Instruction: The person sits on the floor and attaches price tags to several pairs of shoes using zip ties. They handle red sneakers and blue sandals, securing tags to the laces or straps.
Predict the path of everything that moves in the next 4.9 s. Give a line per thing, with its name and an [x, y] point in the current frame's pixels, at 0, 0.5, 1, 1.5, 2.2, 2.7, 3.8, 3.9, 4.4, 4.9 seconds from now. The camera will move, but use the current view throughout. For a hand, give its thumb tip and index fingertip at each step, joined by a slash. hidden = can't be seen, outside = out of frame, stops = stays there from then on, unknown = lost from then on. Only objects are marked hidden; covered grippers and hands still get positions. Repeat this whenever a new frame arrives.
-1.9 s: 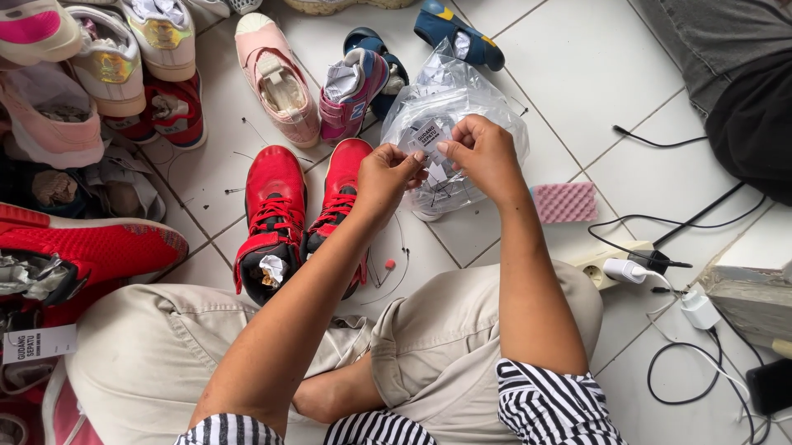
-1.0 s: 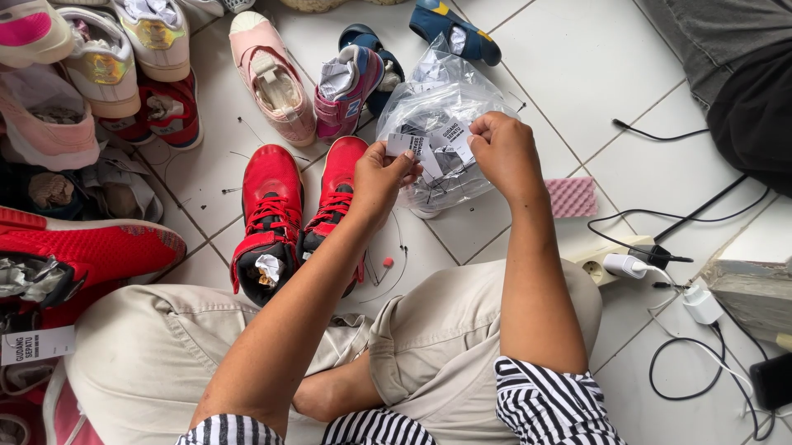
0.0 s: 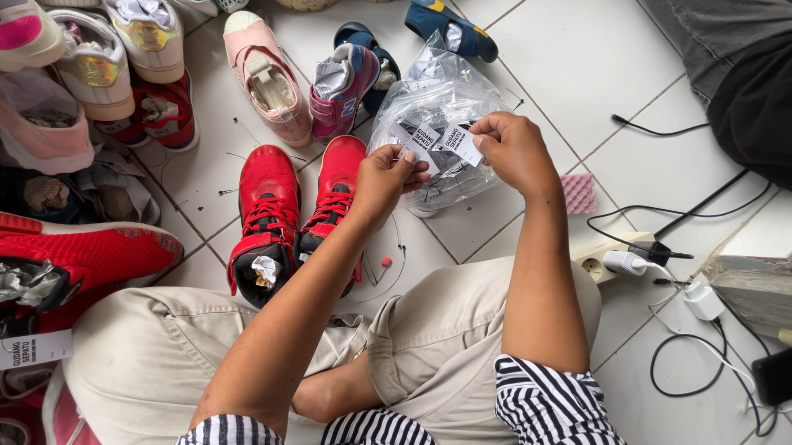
white printed price tag: [463, 145] [456, 147] [448, 143] [437, 149] [427, 147] [377, 238] [329, 288] [330, 290] hidden hidden
left hand: [412, 153]/[417, 152] [406, 159]/[408, 151] [411, 162]/[408, 149] [430, 135]/[430, 138] [419, 144]/[424, 133] [371, 230]/[370, 222] [319, 282]/[323, 279] [323, 283]/[326, 278] [414, 198]/[415, 193] [411, 174]/[407, 169]
right hand: [481, 141]/[471, 137] [480, 146]/[469, 142] [468, 158]/[455, 140] [453, 164]/[440, 148] [443, 164]/[431, 149] [450, 186]/[465, 190] [465, 158]/[463, 149] [466, 140]/[460, 132] [428, 165]/[423, 157] [445, 128]/[438, 125]

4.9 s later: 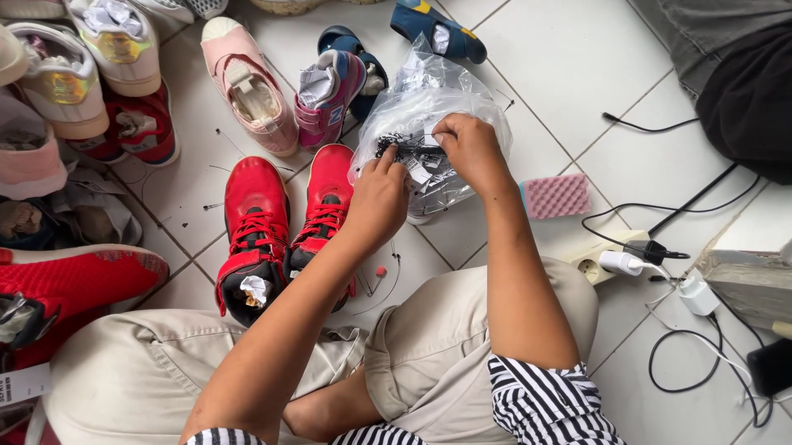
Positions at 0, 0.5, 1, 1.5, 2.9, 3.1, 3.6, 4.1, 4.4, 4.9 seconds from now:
white printed price tag: hidden hidden hidden hidden hidden [396, 206] [305, 323] [314, 326] stops
thin black zip tie: hidden hidden hidden hidden [483, 93] [466, 121] [336, 354] [328, 321] stops
left hand: [405, 183]/[401, 178] [415, 189]/[415, 178] [418, 186]/[417, 178] [433, 185]/[431, 180] [435, 187]/[437, 181] [397, 199]/[396, 194] [286, 301]/[299, 305] [295, 309]/[309, 306] [298, 314]/[310, 305] [302, 319]/[312, 309]
right hand: [438, 134]/[431, 131] [446, 151]/[436, 145] [466, 132]/[460, 127] [444, 133]/[432, 129] [462, 115]/[457, 116] [448, 147]/[440, 149] [349, 324]/[344, 333] [330, 322]/[330, 320] [336, 322]/[332, 327] [337, 330]/[332, 339]

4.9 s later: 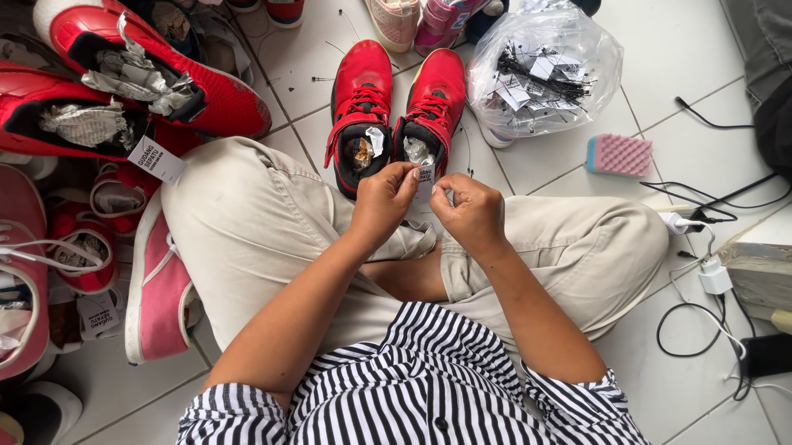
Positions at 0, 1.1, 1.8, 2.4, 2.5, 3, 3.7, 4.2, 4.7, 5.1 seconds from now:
white printed price tag: [423, 185] [422, 188] [419, 192] [419, 190] [419, 190] [420, 189] [426, 189] [464, 166] [504, 143] [476, 157]
thin black zip tie: [437, 182] [431, 173] [423, 178] [425, 175] [424, 175] [421, 175] [424, 176] [460, 157] [509, 122] [463, 123]
left hand: [413, 172]/[421, 168] [421, 175]/[418, 173] [420, 178]/[409, 183] [423, 174]/[420, 179] [415, 166]/[422, 176] [416, 175]/[417, 181] [411, 170]/[412, 175] [333, 127]/[329, 105] [342, 131]/[335, 108] [415, 97]/[421, 84]
right hand: [442, 189]/[439, 193] [438, 183]/[437, 187] [435, 183]/[432, 188] [432, 180]/[431, 181] [432, 179]/[431, 179] [426, 185]/[430, 168] [431, 181]/[426, 174] [464, 170]/[462, 165] [513, 122]/[512, 123] [471, 122]/[464, 119]

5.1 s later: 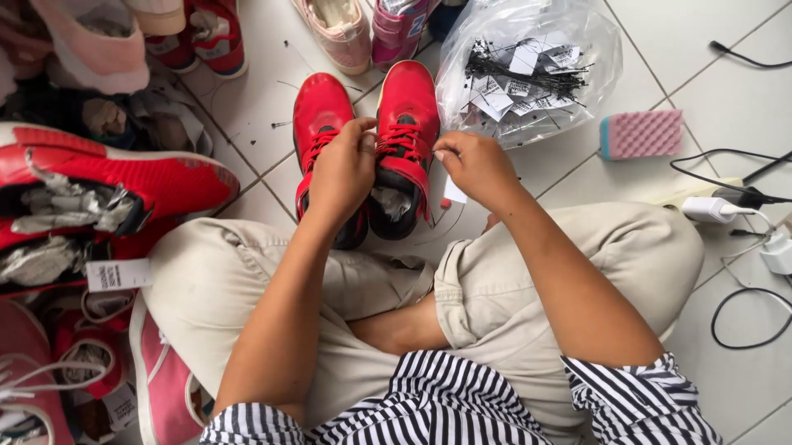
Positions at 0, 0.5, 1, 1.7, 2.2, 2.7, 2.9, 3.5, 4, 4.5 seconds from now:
thin black zip tie: [434, 153] [423, 152] [410, 151] [409, 162] [414, 161] [425, 157] stops
left hand: [372, 142]/[376, 125] [386, 159]/[402, 156] [384, 163]/[403, 161] [402, 169]/[399, 175] [403, 160]/[400, 164] [422, 164]/[417, 160] [422, 162]/[421, 159] [407, 147]/[412, 145] [418, 158]/[417, 155] [419, 160]/[420, 162]
right hand: [443, 152]/[434, 148] [441, 148]/[427, 149] [421, 147]/[410, 150] [415, 160]/[411, 166] [422, 155]/[417, 162] [428, 153]/[433, 142] [422, 161]/[428, 154] [435, 166]/[426, 148] [433, 150]/[429, 140] [430, 153]/[427, 146]

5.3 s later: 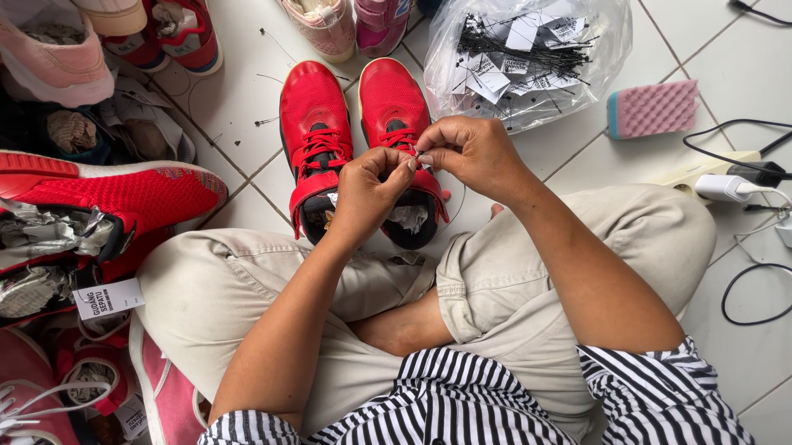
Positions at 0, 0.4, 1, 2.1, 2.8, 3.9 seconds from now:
red high-top sneaker with strap (left shoe): [318, 150] [318, 150] [318, 150] [318, 150] [318, 155] [339, 160]
red high-top sneaker with strap (right shoe): [400, 148] [400, 148] [400, 148] [400, 148] [400, 148] [389, 195]
left hand: [413, 163]/[413, 166] [411, 165]/[413, 168] [412, 164]/[414, 168] [409, 164]/[408, 151] [286, 196]/[277, 172] [354, 218]/[320, 189]
right hand: [422, 152]/[419, 149] [423, 154]/[419, 155] [420, 147]/[420, 155] [425, 150]/[427, 144] [480, 150]/[478, 148] [416, 244]/[417, 194]

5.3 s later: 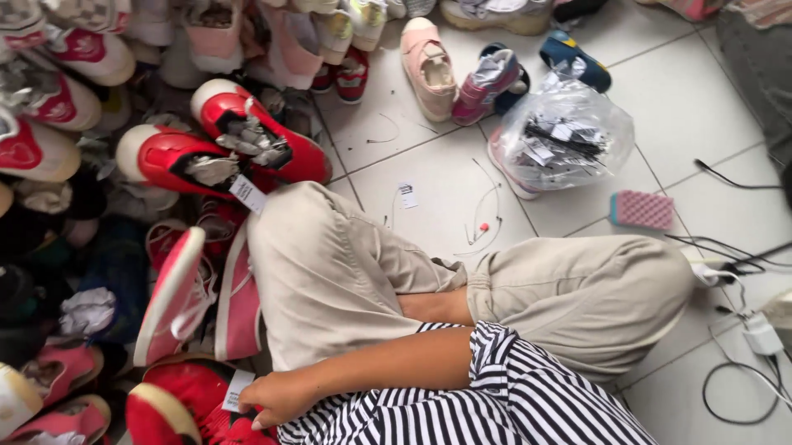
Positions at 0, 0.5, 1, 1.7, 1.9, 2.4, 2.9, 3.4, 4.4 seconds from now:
red high-top sneaker with strap (right shoe): [198, 402] [204, 375] hidden hidden hidden hidden hidden hidden hidden
clear plastic bag of tags: [563, 138] [563, 138] [551, 133] [573, 123] [557, 141] [482, 131] [398, 139] [396, 144] [396, 119]
blue sandal with yellow logo: [509, 77] [509, 77] [509, 77] [509, 77] [509, 77] [509, 77] [509, 77] [508, 82] [490, 170]
small purple and pink sneaker: [485, 87] [485, 87] [485, 87] [485, 87] [485, 87] [485, 87] [485, 87] [485, 87] [458, 159]
right hand: [253, 430]/[241, 416] [428, 228]/[418, 211] [563, 169]/[560, 163] [586, 151]/[602, 145] [577, 160]/[604, 163] [503, 154]/[509, 139] [430, 136]/[444, 103] [504, 125]/[512, 111] [482, 215]/[499, 211]

